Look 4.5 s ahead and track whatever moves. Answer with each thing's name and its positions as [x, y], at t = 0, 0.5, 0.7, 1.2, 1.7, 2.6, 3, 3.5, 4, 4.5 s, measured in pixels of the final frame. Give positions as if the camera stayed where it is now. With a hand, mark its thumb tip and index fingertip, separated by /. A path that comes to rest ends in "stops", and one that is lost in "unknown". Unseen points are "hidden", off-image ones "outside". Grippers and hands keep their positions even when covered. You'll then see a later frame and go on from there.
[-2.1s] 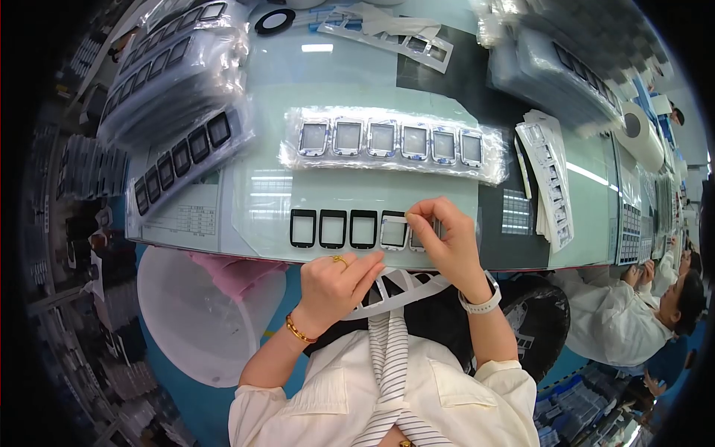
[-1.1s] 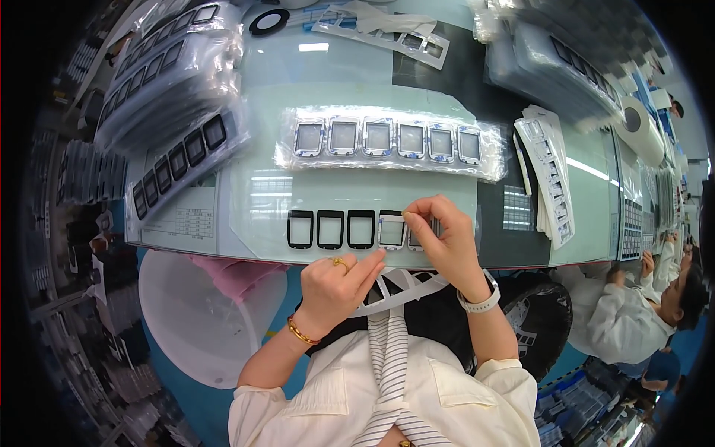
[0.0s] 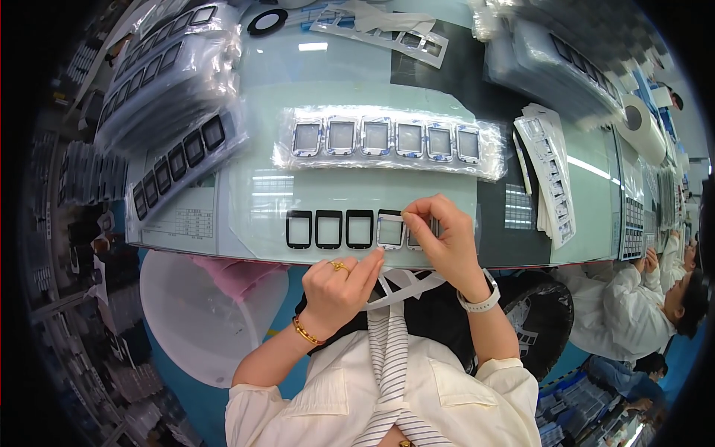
white die-cut backing strip: [399, 289] [401, 290] [402, 290] [402, 293] [402, 294] [378, 302] [360, 312] [369, 293] stops
white and blue adhesive frame: hidden hidden hidden hidden hidden hidden [369, 298] [363, 230] stops
left hand: [375, 262]/[380, 251] [382, 266]/[389, 254] [383, 264]/[389, 253] [389, 262]/[398, 251] [393, 262]/[399, 250] [364, 285]/[361, 269] [352, 283]/[349, 280] [351, 269]/[353, 260] [352, 266]/[355, 254] [350, 264]/[354, 249]
right hand: [407, 218]/[409, 215] [407, 219]/[409, 215] [407, 219]/[409, 215] [407, 222]/[409, 217] [408, 213]/[410, 207] [411, 286]/[403, 281] [384, 292]/[380, 287] [384, 216]/[386, 214] stops

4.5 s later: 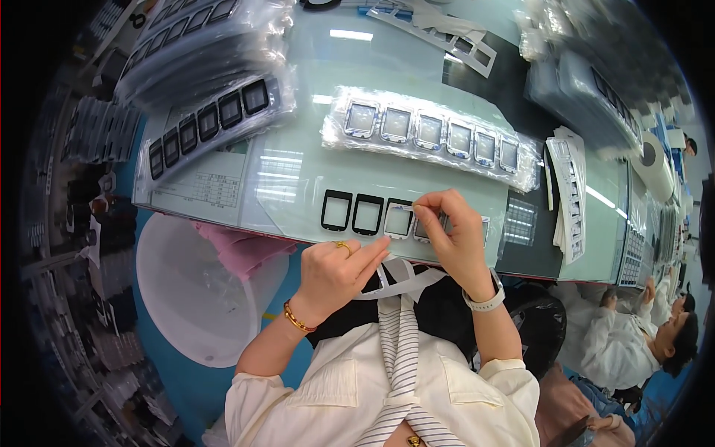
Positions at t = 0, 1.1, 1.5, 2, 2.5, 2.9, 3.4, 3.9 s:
white die-cut backing strip: [397, 280] [405, 283] [405, 282] [389, 283] [370, 290] [376, 281] [373, 277] [373, 276]
white and blue adhesive frame: hidden hidden hidden hidden [378, 281] [377, 215] [370, 216] [370, 218]
left hand: [379, 253]/[386, 238] [396, 253]/[404, 242] [397, 253]/[404, 241] [377, 272]/[379, 252] [360, 261]/[361, 257] [356, 258]/[356, 252] [356, 253]/[357, 243] [357, 253]/[360, 240]
right hand: [419, 209]/[420, 207] [417, 206]/[420, 200] [420, 201]/[421, 190] [416, 271]/[410, 263] [390, 278]/[388, 273] [399, 205]/[402, 207] [394, 199]/[396, 197] [390, 202]/[394, 199]

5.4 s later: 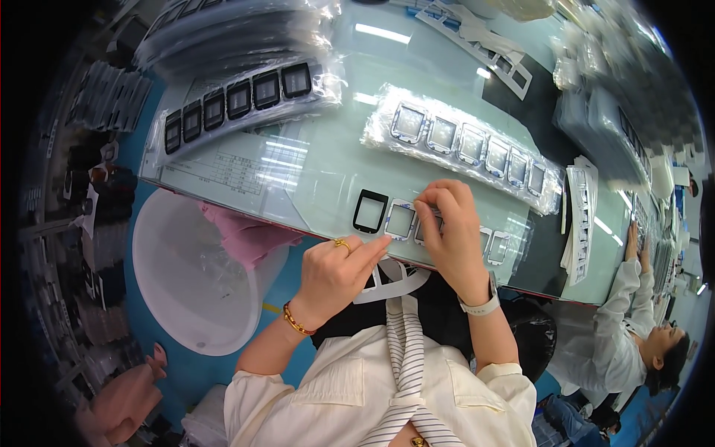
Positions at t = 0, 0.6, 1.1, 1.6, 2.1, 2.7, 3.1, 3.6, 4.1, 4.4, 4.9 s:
white die-cut backing strip: [391, 282] [389, 281] [390, 282] [369, 285] [366, 282] [368, 281] [370, 281] [376, 283] stops
white and blue adhesive frame: hidden hidden [393, 277] [376, 213] [369, 214] stops
left hand: [377, 252]/[388, 237] [383, 280]/[378, 240] [375, 274]/[379, 269] [361, 254]/[357, 251] [361, 248]/[364, 236] [359, 251]/[367, 234] [357, 247]/[366, 233] [362, 252]/[377, 234] [366, 248]/[377, 234] stops
right hand: [421, 206]/[424, 200] [411, 273]/[405, 256] [400, 267]/[397, 259] [400, 201]/[402, 198] [394, 202]/[397, 198] [394, 203]/[396, 197] [394, 203]/[396, 197] [394, 204]/[395, 199] [393, 198]/[394, 193] [396, 206]/[388, 195] [413, 231]/[392, 211]

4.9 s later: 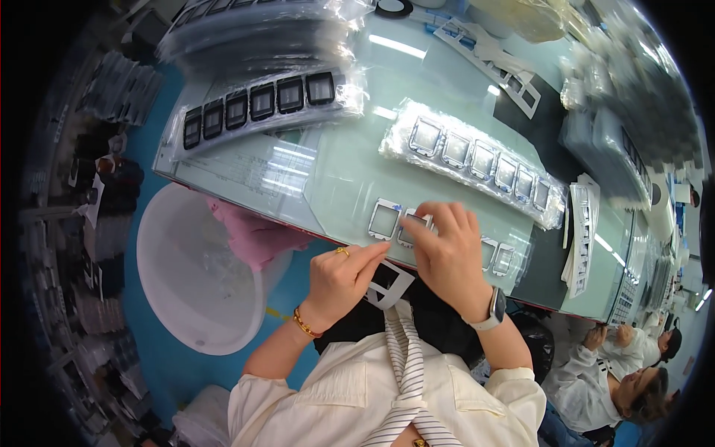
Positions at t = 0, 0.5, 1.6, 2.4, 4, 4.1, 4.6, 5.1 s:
clear sheet with six phone lens frames: [447, 239] [447, 239] [447, 239] [447, 239] [447, 239] [447, 239] [449, 250] [481, 166]
white die-cut backing strip: [388, 285] [426, 301] hidden hidden hidden hidden hidden hidden
transparent cover film: hidden hidden [187, 196] [277, 178] [430, 232] [432, 231] [445, 246] [479, 162]
left hand: [378, 254]/[387, 242] [415, 314]/[422, 312] [179, 195]/[189, 193] [237, 186]/[242, 190] [362, 223]/[365, 185] [344, 211]/[340, 184] [354, 216]/[342, 200] [392, 125]/[377, 133]
right hand: [423, 239]/[405, 219] [423, 275]/[417, 244] [522, 337]/[522, 335] [474, 258]/[469, 227] [492, 273]/[517, 239] [517, 261]/[536, 237] [522, 277]/[525, 282] [541, 193]/[537, 204]

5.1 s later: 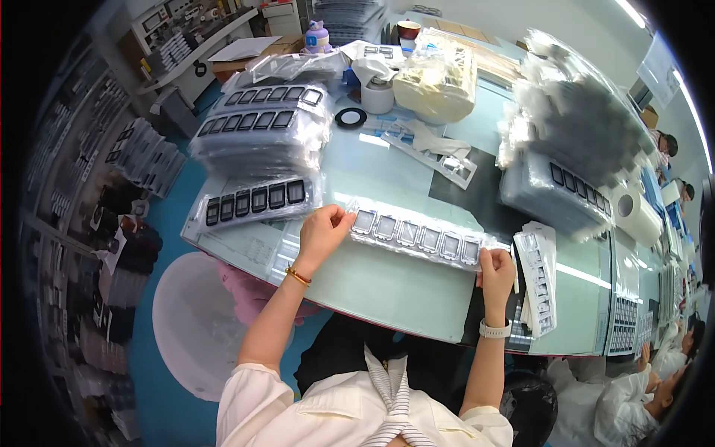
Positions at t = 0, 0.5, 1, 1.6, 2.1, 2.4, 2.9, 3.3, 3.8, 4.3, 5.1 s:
clear sheet with six black lens frames: [251, 201] [251, 201] [251, 201] [251, 201] [251, 201] [251, 201] [249, 199] [250, 204] [251, 207] [388, 295] [391, 300]
transparent cover film: hidden hidden hidden hidden hidden hidden hidden hidden [251, 205] [380, 293] [386, 294]
left hand: [350, 215]/[341, 221] [311, 204]/[301, 188] [294, 213]/[291, 184] [297, 208]/[290, 177] [294, 215]/[288, 182] [294, 213]/[288, 182] [290, 215]/[287, 183] [286, 228]/[285, 183] [277, 212]/[284, 198] [425, 328]/[439, 306] [444, 328]/[446, 324]
right hand: [484, 249]/[483, 259] [510, 261]/[508, 262] [454, 299]/[453, 299] [448, 301]/[448, 299] [448, 301]/[448, 298] [448, 301]/[449, 298] [448, 301]/[448, 298] [448, 302]/[447, 298] [448, 304]/[448, 300] [457, 326]/[459, 324] [453, 329]/[457, 331]

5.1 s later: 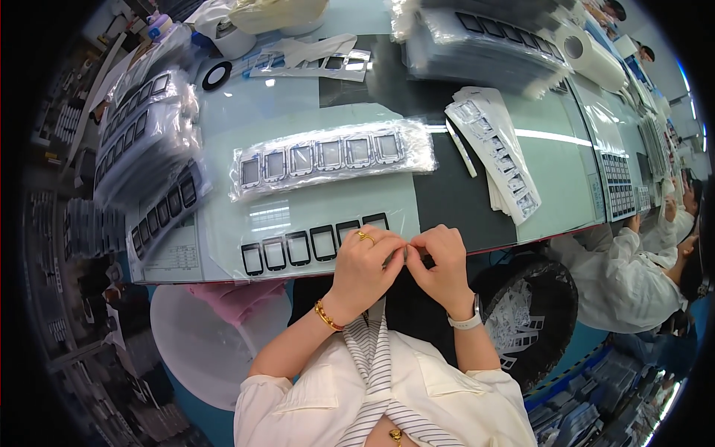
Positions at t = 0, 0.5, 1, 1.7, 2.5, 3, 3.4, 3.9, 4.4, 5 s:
transparent cover film: [315, 240] [319, 235] [250, 236] [140, 266] hidden hidden hidden hidden hidden hidden
white die-cut backing strip: [496, 154] [496, 154] [496, 154] [496, 154] [515, 127] [330, 294] [331, 295] [341, 323] [361, 317] [360, 316]
white and blue adhesive frame: hidden hidden hidden hidden hidden [383, 248] [380, 269] [384, 300] [396, 232] [390, 237]
left hand: [399, 251]/[399, 246] [360, 218]/[365, 216] [246, 232]/[254, 227] [143, 292]/[141, 280] [143, 266]/[140, 245] [344, 263]/[351, 221] [338, 279]/[357, 251] [350, 281]/[354, 278] [386, 287]/[386, 278] [382, 283]/[386, 260]
right hand: [411, 248]/[415, 249] [427, 252]/[429, 250] [427, 218]/[438, 222] [452, 210]/[459, 207] [538, 169]/[541, 163] [366, 314]/[348, 303] [388, 260]/[384, 249] [403, 290]/[403, 290] [407, 215]/[409, 214] [400, 217]/[403, 215]

